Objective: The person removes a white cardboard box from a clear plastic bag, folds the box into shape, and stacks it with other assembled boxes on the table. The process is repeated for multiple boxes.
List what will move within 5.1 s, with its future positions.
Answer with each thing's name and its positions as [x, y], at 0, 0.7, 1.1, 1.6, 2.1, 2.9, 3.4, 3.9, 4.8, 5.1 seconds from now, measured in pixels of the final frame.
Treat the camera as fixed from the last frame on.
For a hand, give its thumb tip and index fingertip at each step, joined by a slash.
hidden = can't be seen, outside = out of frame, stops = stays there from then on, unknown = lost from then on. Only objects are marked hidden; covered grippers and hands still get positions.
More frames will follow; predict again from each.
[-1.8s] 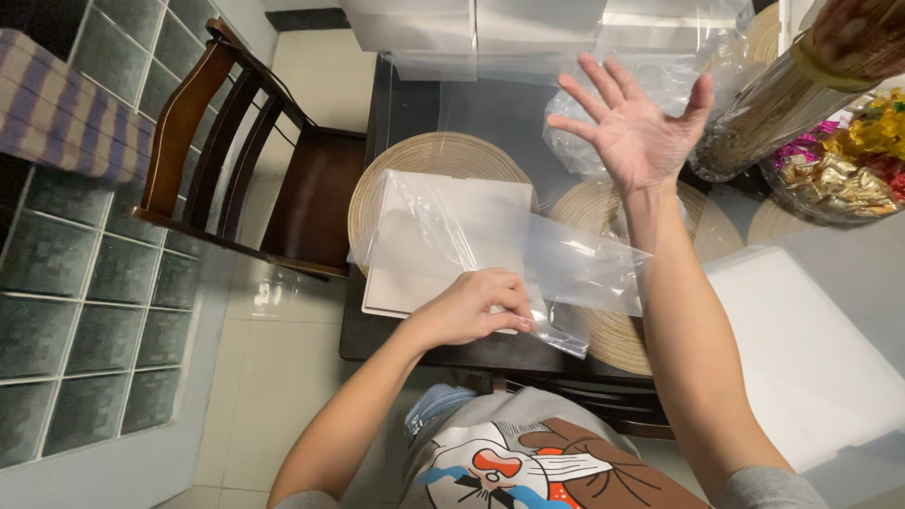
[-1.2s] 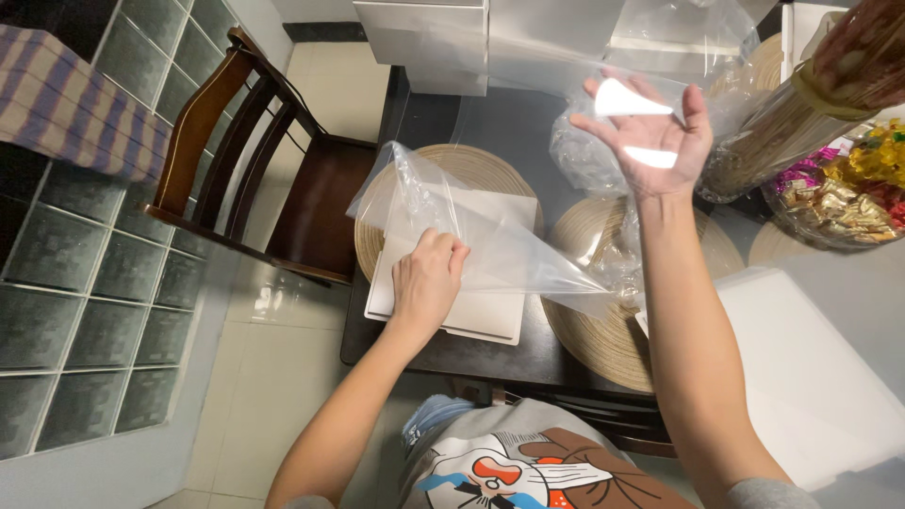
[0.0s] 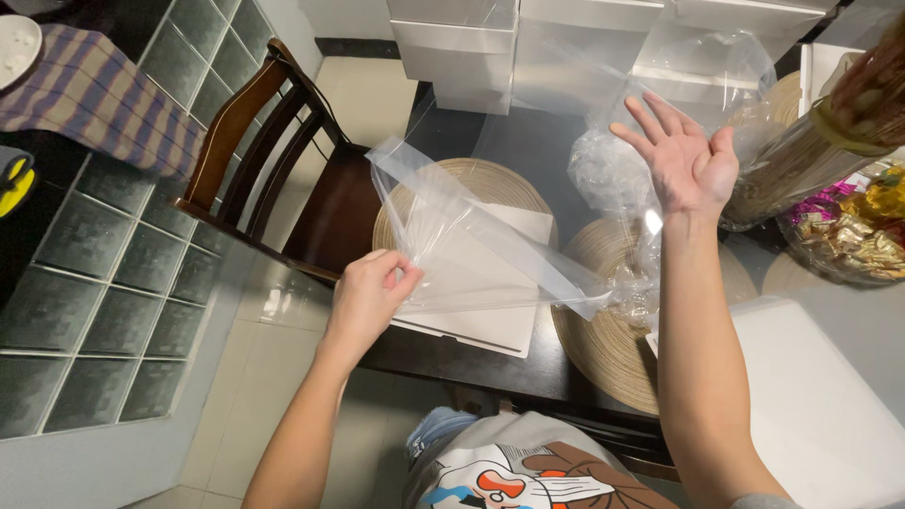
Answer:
clear stiff plastic sheet: [622, 177] [601, 174] [564, 193] [569, 187] [570, 180] [595, 167] [602, 161] [580, 183] [555, 185] [552, 174]
thin crinkled clear plastic film: [474, 247] [484, 240] [487, 223] [480, 211] [482, 212] [472, 199] [486, 205] [485, 226] [501, 217] [504, 207]
left hand: [416, 273]/[404, 274] [507, 268]/[499, 243] [524, 250]/[540, 212] [602, 264]/[596, 258] [576, 312]/[574, 302] [358, 184]/[379, 179] [408, 238]/[367, 205] [401, 126]/[403, 146] [430, 100]/[425, 82] [410, 63]/[428, 79]
right hand: [733, 130]/[662, 100] [723, 107]/[644, 87] [635, 182]/[605, 154] [648, 181]/[620, 142] [653, 163]/[628, 127] [700, 151]/[678, 109] [705, 144]/[680, 107] [651, 167]/[630, 129] [494, 138]/[467, 111] [506, 146]/[479, 103]

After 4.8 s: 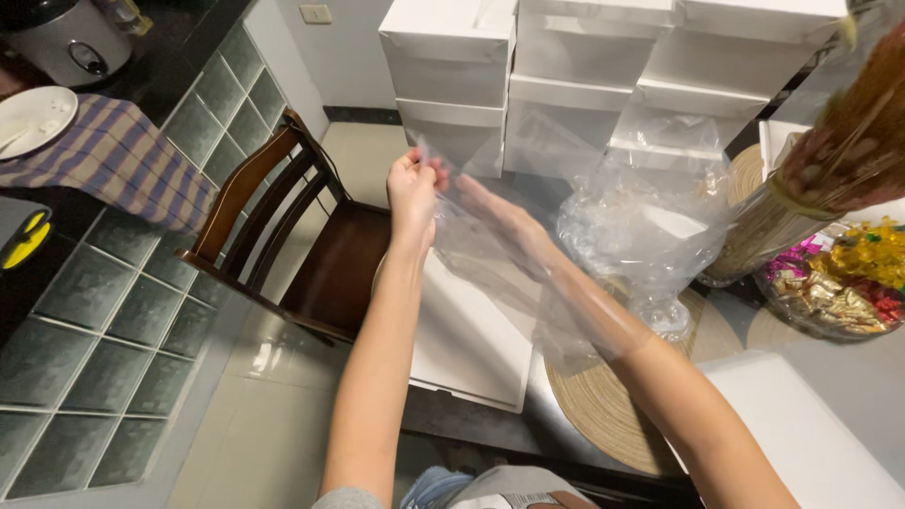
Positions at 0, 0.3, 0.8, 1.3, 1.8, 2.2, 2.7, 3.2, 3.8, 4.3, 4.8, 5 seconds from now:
clear stiff plastic sheet: [544, 240] [542, 231] [550, 234] [547, 244] [555, 247] [553, 245] [555, 244] [556, 243] [572, 230] [561, 227] [579, 233] [580, 240]
thin crinkled clear plastic film: [495, 269] [498, 260] [499, 262] [496, 265] [504, 268] [502, 265] [504, 265] [505, 263] [520, 279] [502, 295] [509, 286] [496, 297]
left hand: [430, 164]/[425, 148] [414, 133]/[429, 146] [433, 131]/[421, 139] [418, 128]/[415, 147] [426, 134]/[431, 149] [417, 139]/[424, 152] [430, 141]/[426, 140] [428, 143]/[424, 140] [442, 191]/[436, 189] [494, 256]/[511, 226] [577, 310]/[583, 309] [555, 328]/[566, 325]
right hand: [489, 199]/[464, 175] [500, 207]/[474, 169] [514, 198]/[480, 173] [504, 213]/[472, 189] [515, 212]/[481, 187] [515, 212]/[481, 186] [523, 211]/[486, 184] [531, 207]/[492, 183] [565, 188]/[520, 163] [545, 171]/[506, 145] [568, 142]/[532, 114] [581, 136]/[545, 113]

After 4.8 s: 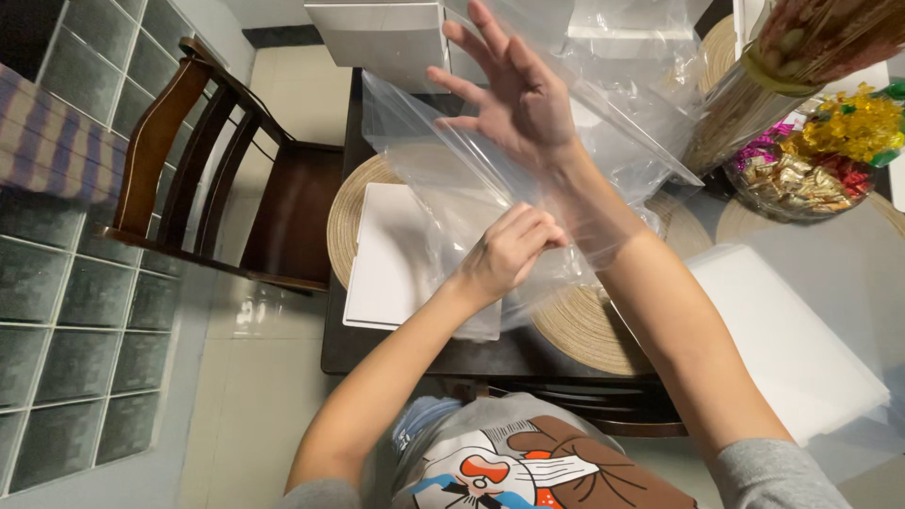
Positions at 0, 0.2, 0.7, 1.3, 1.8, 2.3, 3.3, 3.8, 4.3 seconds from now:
clear stiff plastic sheet: [544, 156] [545, 164] [579, 164] [581, 158] [595, 160] [602, 154] [591, 156] [591, 159] [637, 83]
thin crinkled clear plastic film: [474, 226] [462, 240] [415, 235] [388, 226] [397, 231] [422, 229] [441, 220] [441, 223] [496, 206]
left hand: [550, 243]/[555, 241] [529, 264]/[540, 259] [439, 291]/[441, 287] [403, 121]/[379, 118] [390, 119]/[390, 127] [386, 139]/[371, 128] [397, 106]/[395, 98] [386, 131]/[390, 132] [409, 81]/[427, 90]
right hand: [520, 44]/[474, 11] [534, 33]/[488, 8] [598, 6]/outside [625, 30]/outside [664, 41]/outside [682, 44]/outside [661, 40]/outside [670, 32]/outside outside

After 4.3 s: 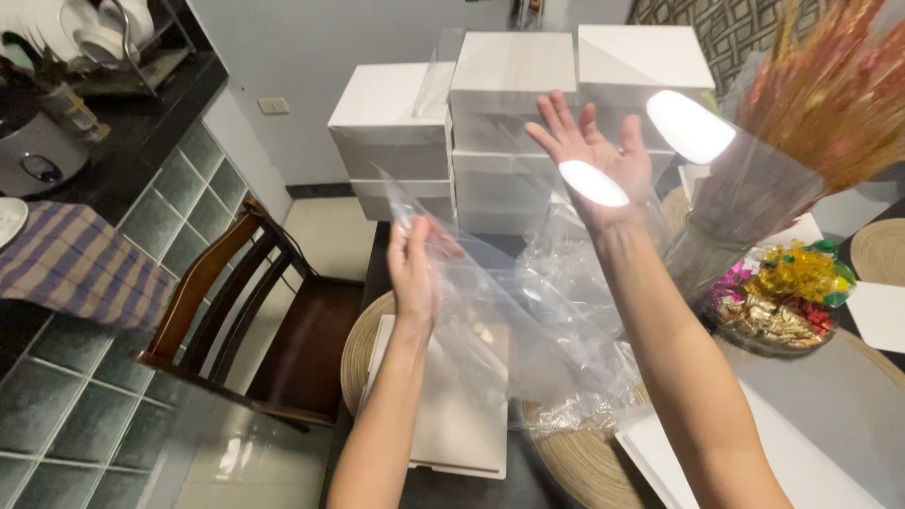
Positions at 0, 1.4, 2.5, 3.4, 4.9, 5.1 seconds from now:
clear stiff plastic sheet: [594, 226] [539, 316] [537, 313] [533, 316] [518, 298] [520, 295]
thin crinkled clear plastic film: [488, 318] [449, 350] [430, 331] [437, 327] [418, 327] [427, 330]
left hand: [419, 222]/[433, 228] [517, 264]/[513, 266] [443, 306]/[447, 296] [396, 213]/[400, 228] [437, 255]/[425, 257] [432, 265]/[421, 266]
right hand: [630, 115]/[586, 103] [585, 254]/[494, 252] [628, 268]/[565, 245] [634, 281]/[572, 255] [433, 249]/[438, 243] [435, 244]/[442, 234]

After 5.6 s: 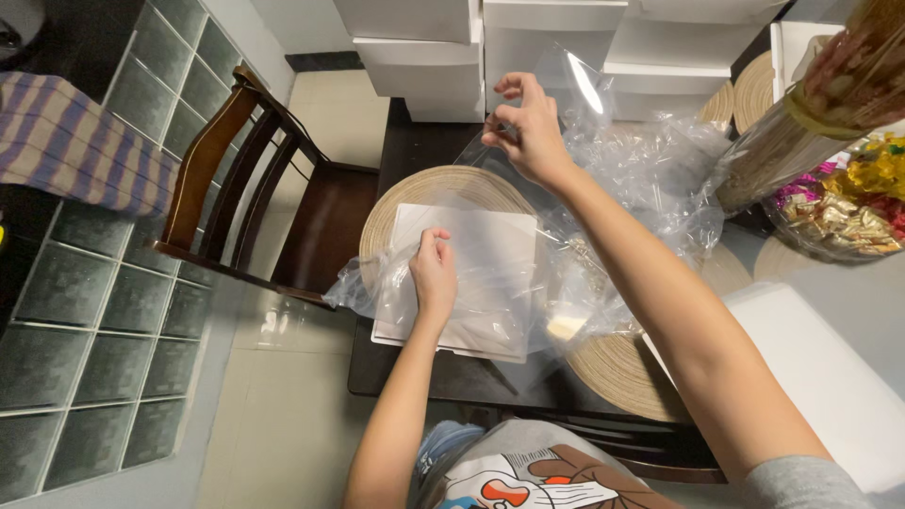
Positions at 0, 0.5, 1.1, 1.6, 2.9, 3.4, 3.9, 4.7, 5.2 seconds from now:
clear stiff plastic sheet: [544, 212] [555, 219] [584, 225] [572, 225] [592, 202] [600, 200] [600, 198] [577, 219] [549, 215]
thin crinkled clear plastic film: [452, 290] [446, 233] [458, 241] [448, 267] [452, 249] [464, 240] [462, 239] [452, 236] [444, 251]
left hand: [443, 245]/[446, 235] [515, 228]/[509, 223] [498, 197]/[489, 196] [466, 250]/[459, 242] [585, 272]/[592, 245] [593, 277]/[585, 270] [564, 312]/[567, 284] [572, 321]/[568, 310] [468, 159]/[411, 154]
right hand: [484, 144]/[494, 134] [527, 165]/[540, 113] [642, 222]/[612, 194] [665, 195]/[630, 174] [660, 143]/[626, 117] [668, 133]/[638, 107] [674, 127]/[643, 103] [642, 195]/[618, 160] [621, 213]/[601, 175]

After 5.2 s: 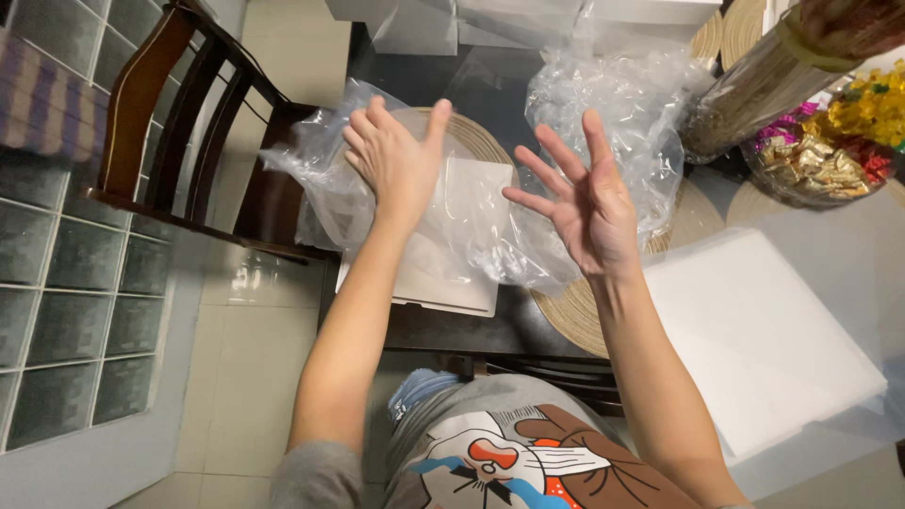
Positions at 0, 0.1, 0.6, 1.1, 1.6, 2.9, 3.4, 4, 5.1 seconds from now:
clear stiff plastic sheet: [530, 163] [533, 158] [538, 159] [541, 165] [555, 165] [571, 147] [571, 147] [588, 153] [579, 141]
thin crinkled clear plastic film: [417, 205] [419, 211] [425, 222] [422, 223] [406, 221] [419, 190] [433, 190] [456, 191] [436, 180]
left hand: [441, 101]/[376, 94] [412, 112]/[398, 120] [380, 142]/[370, 146] [358, 169]/[351, 173] [336, 187]/[329, 194] [560, 240]/[584, 188] [589, 230]/[588, 218] [550, 270]/[552, 261] [370, 85]/[369, 90]
right hand: [607, 158]/[587, 116] [610, 157]/[589, 117] [633, 159]/[609, 126] [657, 148]/[631, 116] [666, 134]/[645, 98] [679, 101]/[651, 69] [663, 131]/[623, 84] [703, 106]/[662, 65] [718, 143]/[688, 97]

